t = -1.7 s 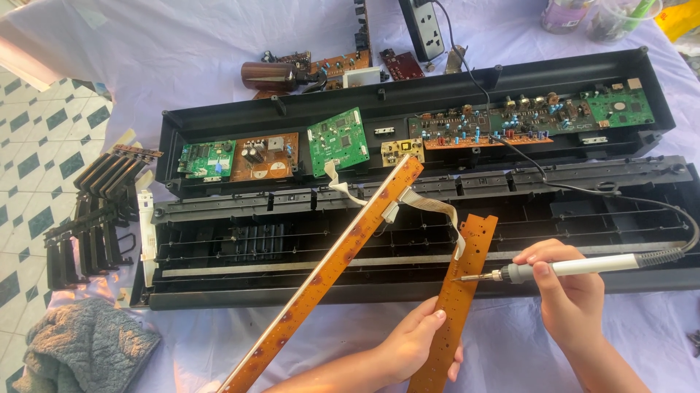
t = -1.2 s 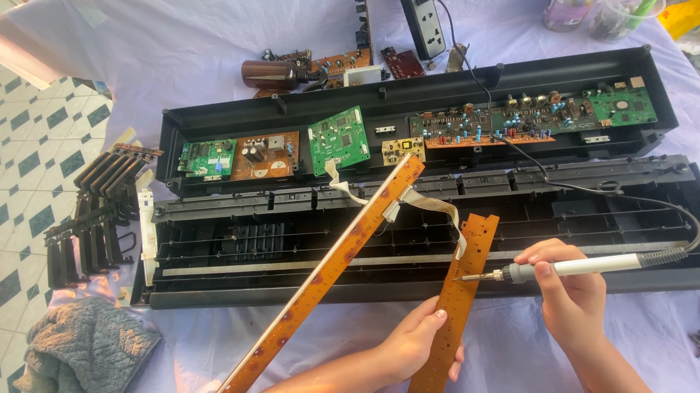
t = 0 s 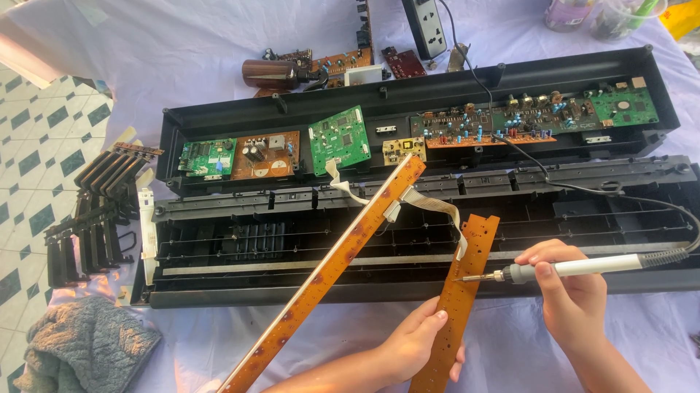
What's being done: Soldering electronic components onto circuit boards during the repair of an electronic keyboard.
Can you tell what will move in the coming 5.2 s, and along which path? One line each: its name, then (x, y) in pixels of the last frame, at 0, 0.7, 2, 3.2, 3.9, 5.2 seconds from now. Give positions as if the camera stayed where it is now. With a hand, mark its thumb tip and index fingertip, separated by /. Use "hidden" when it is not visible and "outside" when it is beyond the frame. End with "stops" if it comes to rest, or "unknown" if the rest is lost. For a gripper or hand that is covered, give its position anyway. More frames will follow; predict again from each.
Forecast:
white and grey soldering iron: (570, 267) (578, 271) (558, 275) (554, 277) stops
right hand: (539, 267)/(534, 263) (546, 268)/(543, 266) (529, 276)/(521, 273) (524, 279)/(516, 276) stops

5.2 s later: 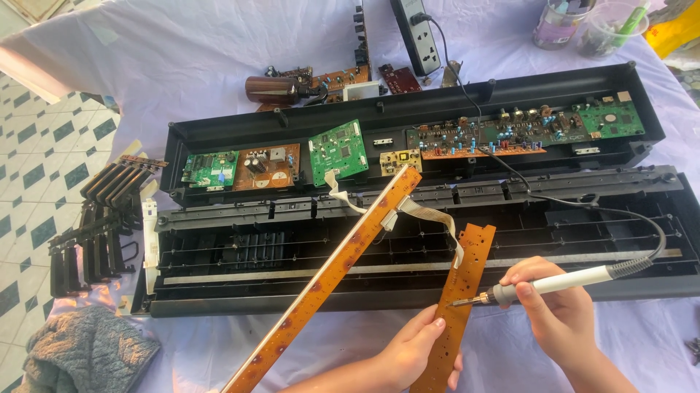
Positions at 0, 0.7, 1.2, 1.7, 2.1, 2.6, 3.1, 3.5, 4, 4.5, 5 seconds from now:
white and grey soldering iron: (547, 285) (549, 286) (546, 287) (548, 284) (548, 289) (545, 289) (539, 295) (540, 295) (538, 296) (542, 300) (536, 304)
flat orange circuit board strip with notched end: (453, 313) (454, 313) (452, 314) (453, 315) (449, 321) (449, 323) stops
right hand: (518, 288)/(512, 283) (518, 291)/(512, 284) (516, 291)/(509, 284) (518, 287)/(513, 281) (520, 293)/(514, 287) (519, 295)/(511, 289) (509, 301)/(505, 296) (512, 299)/(506, 296) (508, 303)/(504, 298) (510, 306)/(506, 299) (507, 309)/(504, 304)

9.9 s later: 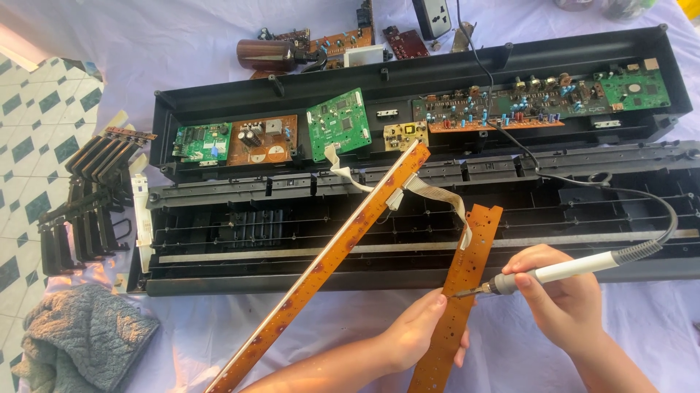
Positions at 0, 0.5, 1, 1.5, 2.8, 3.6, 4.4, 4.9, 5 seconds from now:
white and grey soldering iron: (549, 273) (549, 272) (549, 272) (549, 272) (550, 273) (549, 272) (578, 269) (532, 279) (522, 283)
flat orange circuit board strip with notched end: (455, 302) (456, 301) (456, 301) (456, 301) (457, 303) (457, 301) (453, 301) (449, 319) (448, 325)
left hand: (443, 294)/(470, 306) (444, 294)/(471, 305) (444, 294)/(471, 306) (444, 294)/(472, 305) (446, 297)/(472, 305) (446, 295)/(472, 304) (439, 288)/(472, 302) (421, 282)/(474, 301) (419, 283)/(473, 303)
right hand: (517, 279)/(515, 271) (517, 277)/(515, 271) (517, 277)/(515, 271) (517, 277)/(515, 270) (518, 278)/(515, 271) (517, 276)/(514, 270) (548, 277)/(544, 265) (506, 294)/(500, 288) (498, 301)/(493, 294)

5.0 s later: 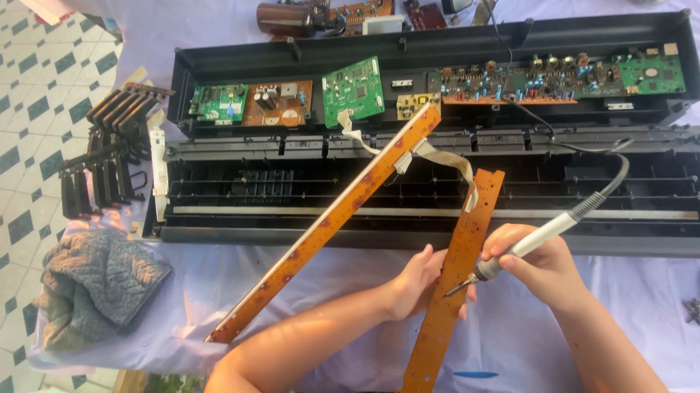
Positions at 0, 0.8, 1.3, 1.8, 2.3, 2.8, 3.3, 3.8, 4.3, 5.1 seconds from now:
white and grey soldering iron: (525, 246) (520, 258) (518, 261) (520, 268) (522, 268) (526, 267) (516, 275) (500, 282) (491, 286) (493, 296)
left hand: (427, 243)/(477, 265) (430, 247)/(472, 277) (417, 244)/(473, 271) (420, 243)/(473, 269) (424, 245)/(472, 271) (426, 247)/(470, 268) (428, 250)/(469, 276) stops
right hand: (501, 262)/(496, 255) (498, 268)/(491, 264) (497, 271)/(489, 267) (494, 279)/(490, 270) (497, 277)/(494, 271) (501, 275)/(496, 270) (492, 287)/(485, 279) (479, 297)/(475, 291) (470, 304)/(465, 297) (471, 314)/(467, 306)

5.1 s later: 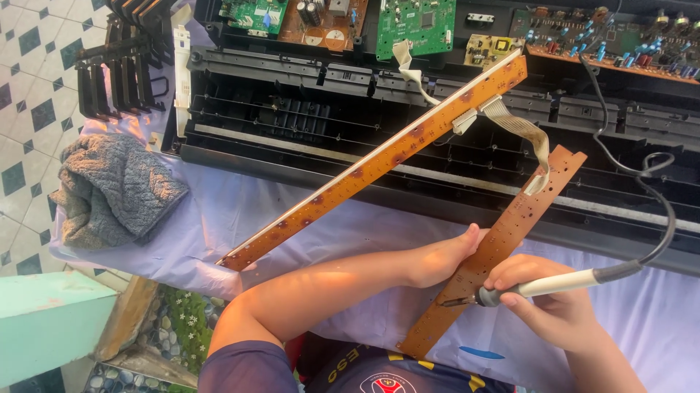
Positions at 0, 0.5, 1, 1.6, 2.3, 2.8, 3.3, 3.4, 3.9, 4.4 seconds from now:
white and grey soldering iron: (534, 288) (608, 284) (621, 271) (607, 276) (602, 272) (602, 280) (583, 284) (594, 284) (580, 289) (577, 285)
flat orange circuit board strip with notched end: (490, 254) (521, 225) (559, 159) (548, 171) (547, 168) (547, 167) (547, 169) stops
long orange circuit board with white edge: (373, 162) (388, 151) (420, 131) (415, 139) stops
left hand: (471, 226)/(506, 250) (516, 212)/(539, 212) (535, 139)/(574, 158) (522, 137)/(576, 152) (518, 137)/(571, 151) (513, 139)/(568, 146) (521, 142)/(570, 142) (521, 142)/(571, 141) (520, 143)/(569, 140) (527, 143)/(573, 139)
right hand: (500, 300)/(500, 291) (589, 294)/(572, 279) (574, 267)/(574, 257) (564, 271)/(569, 264) (563, 268)/(565, 261) (565, 280)/(568, 269) (541, 284)/(545, 274) (554, 283)/(556, 275) (537, 292)/(541, 280) (534, 285)/(538, 275)

